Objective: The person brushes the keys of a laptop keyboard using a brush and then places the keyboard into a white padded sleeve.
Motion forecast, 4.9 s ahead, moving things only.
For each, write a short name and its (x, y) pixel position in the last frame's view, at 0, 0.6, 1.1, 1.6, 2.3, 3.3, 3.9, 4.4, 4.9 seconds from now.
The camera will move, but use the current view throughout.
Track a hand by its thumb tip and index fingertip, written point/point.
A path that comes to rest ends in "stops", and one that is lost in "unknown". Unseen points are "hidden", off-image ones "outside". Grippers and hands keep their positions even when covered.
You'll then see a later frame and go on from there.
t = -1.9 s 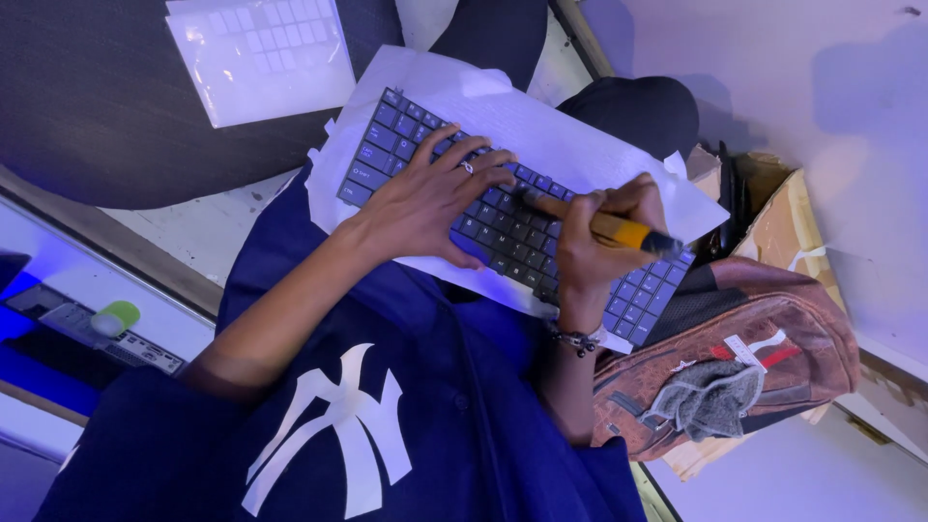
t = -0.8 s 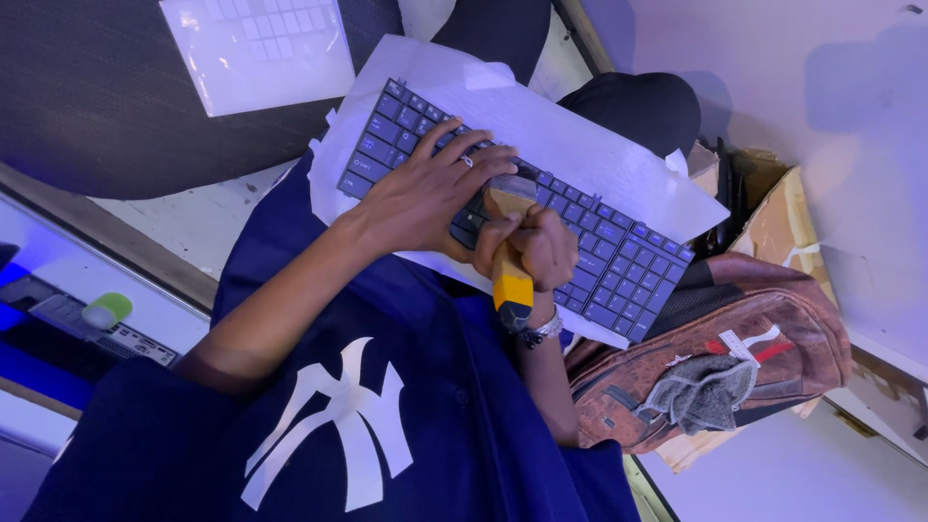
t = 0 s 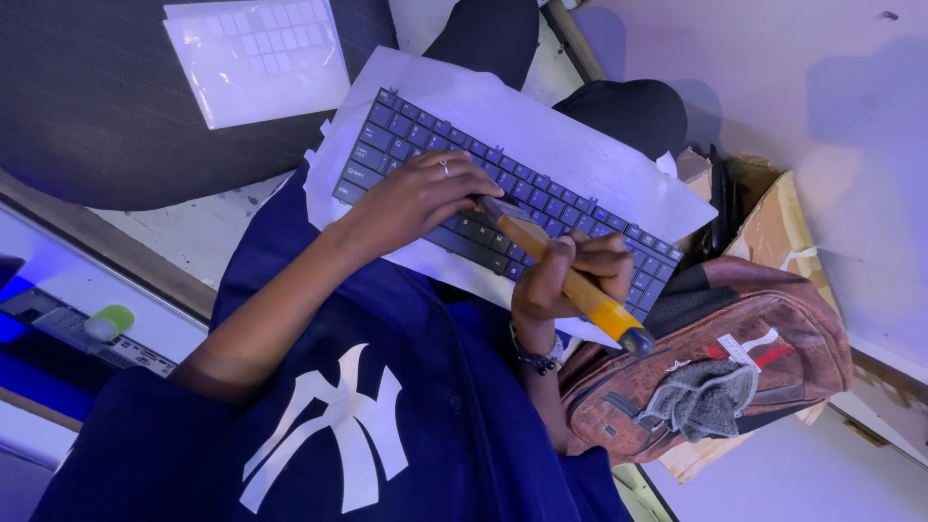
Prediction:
yellow-handled paintbrush: (560, 273) (591, 268) (569, 224) (450, 210) (446, 193) (485, 212) (512, 242) (527, 252) (549, 266)
left hand: (478, 204)/(497, 190) (467, 213)/(477, 220) (444, 242)/(447, 241) (438, 266)/(422, 250) stops
right hand: (569, 231)/(574, 271) (606, 245)/(617, 260) (576, 256)/(614, 254) (449, 240)/(492, 244) (448, 220)/(493, 218) (491, 240)/(528, 241) (516, 261)/(546, 256) (529, 274)/(559, 269) (556, 291)/(579, 288)

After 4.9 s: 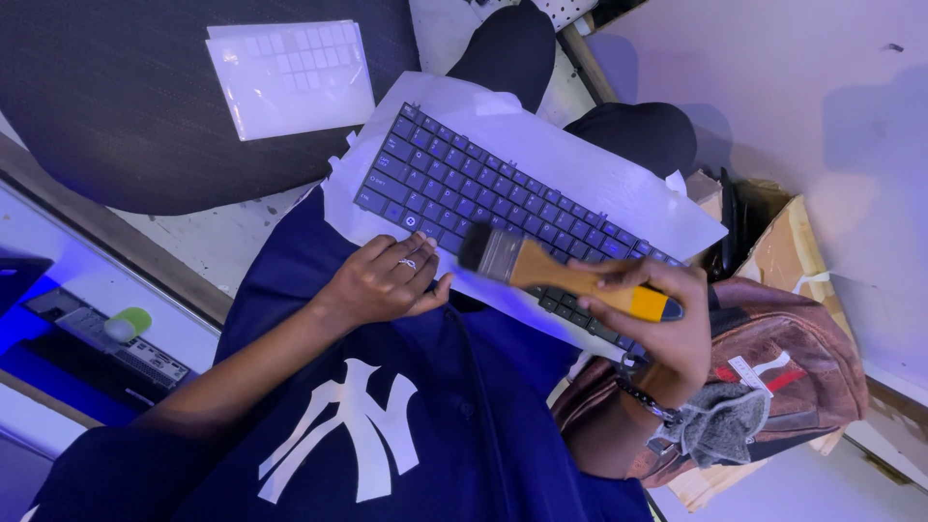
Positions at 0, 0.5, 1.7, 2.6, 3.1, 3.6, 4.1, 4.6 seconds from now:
yellow-handled paintbrush: (563, 276) (591, 266) (628, 324) (656, 344) (689, 325) (691, 348) (708, 324) (682, 329)
right hand: (569, 300)/(592, 298) (593, 295)/(625, 293) (647, 358)/(675, 353) (664, 377)/(688, 369) (692, 353)/(718, 361) (704, 337)/(727, 353) (708, 346)/(728, 362) (679, 320)/(696, 332)

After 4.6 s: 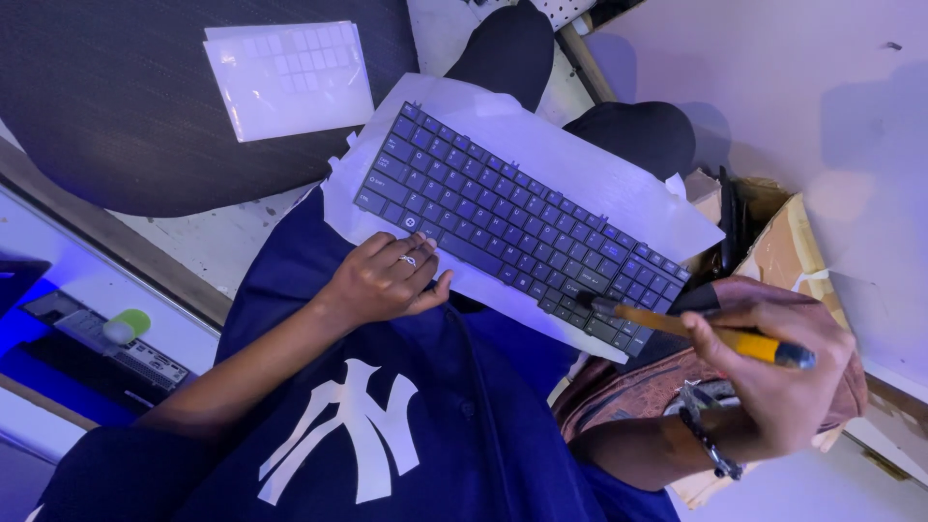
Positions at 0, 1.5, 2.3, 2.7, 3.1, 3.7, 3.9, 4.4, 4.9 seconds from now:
yellow-handled paintbrush: (684, 326) (620, 315) (638, 277) (601, 316) (602, 299) (597, 304) (601, 300) (581, 294) (589, 235)
right hand: (682, 318)/(698, 329) (600, 310)/(620, 328) (643, 250)/(649, 279) (583, 303)/(607, 333) (586, 283)/(608, 321) (573, 291)/(606, 318) (573, 311)/(598, 307) (569, 308)/(588, 317) (585, 243)/(598, 262)

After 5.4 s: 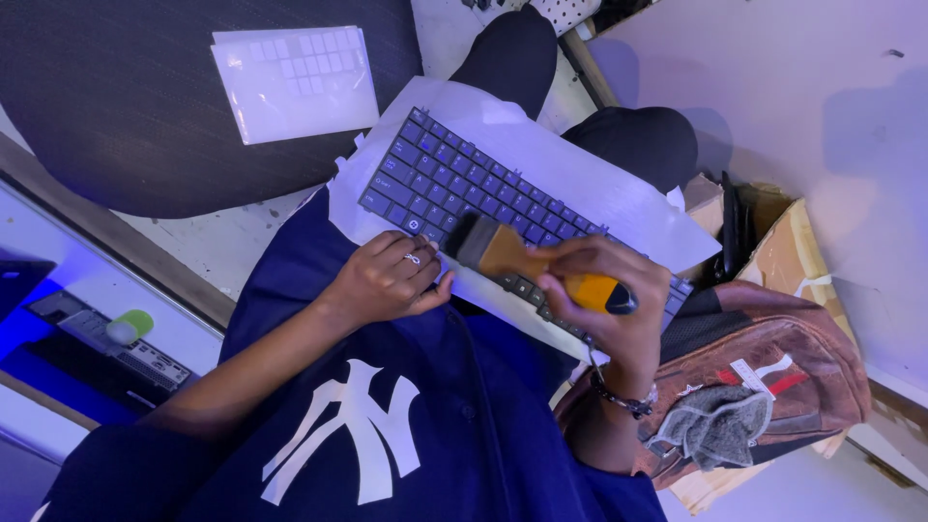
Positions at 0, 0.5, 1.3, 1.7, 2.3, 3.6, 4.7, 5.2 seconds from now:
yellow-handled paintbrush: (532, 265) (510, 249) (474, 242) (479, 216) (483, 194) (489, 197) (480, 206) (481, 206)
right hand: (528, 270)/(548, 285) (507, 274)/(524, 270) (487, 270)/(489, 250) (494, 247)/(497, 228) (494, 231)/(495, 213) (499, 235)/(502, 212) (491, 243)/(497, 217) (490, 245)/(494, 216)

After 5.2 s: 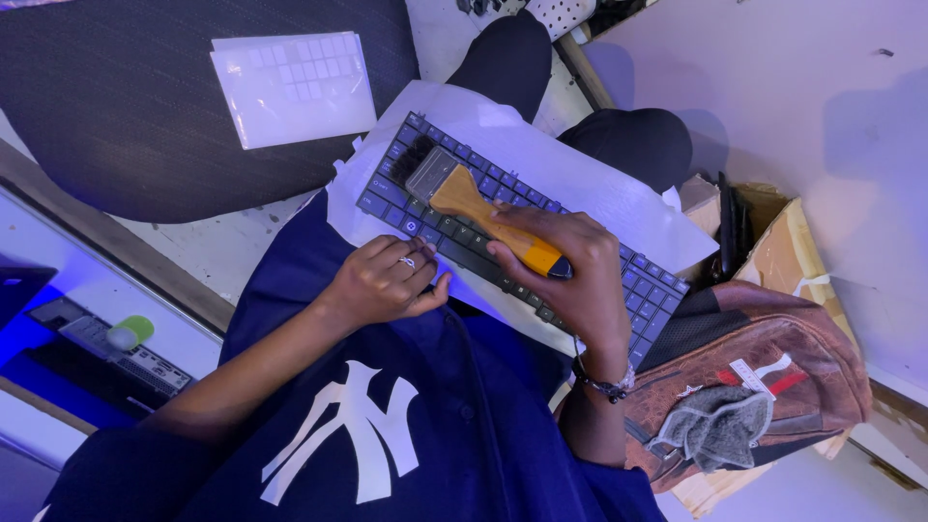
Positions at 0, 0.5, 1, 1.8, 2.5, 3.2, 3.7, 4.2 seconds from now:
yellow-handled paintbrush: (476, 207) (476, 205) (475, 206) (476, 206) (476, 206) (478, 219) (481, 225) (481, 216)
right hand: (486, 245)/(489, 217) (487, 244)/(491, 216) (487, 245)/(493, 216) (487, 248)/(491, 217) (491, 245)/(500, 201) (492, 260)/(488, 242) (488, 259)/(503, 243) (492, 252)/(499, 227)

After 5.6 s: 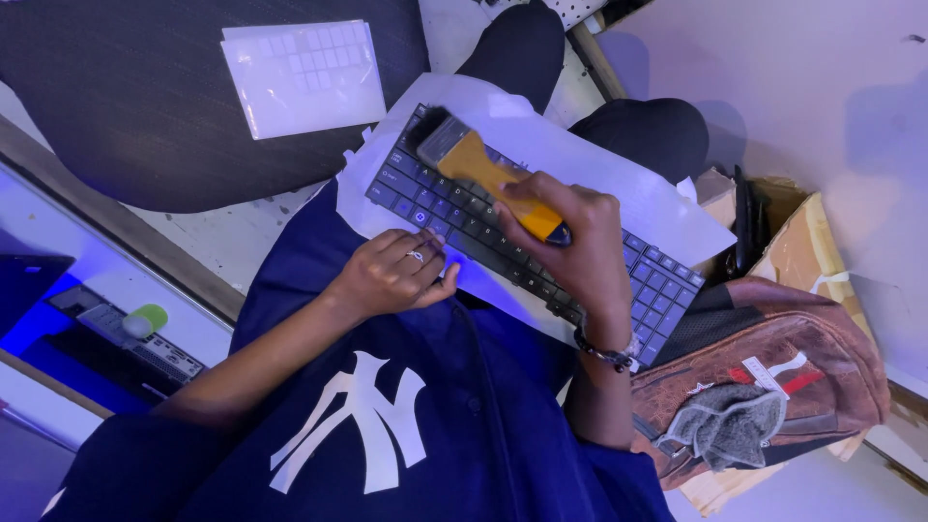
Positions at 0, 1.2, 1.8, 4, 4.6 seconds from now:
yellow-handled paintbrush: (487, 174) (593, 288) (855, 373) hidden (689, 472)
left hand: (456, 263)/(439, 257) (460, 262)/(440, 256) (452, 270)/(436, 255) (455, 235)/(447, 233) (461, 253)/(446, 254)
right hand: (489, 213)/(503, 196) (622, 328)/(618, 309) (873, 420)/(855, 438) outside (666, 235)/(671, 223)

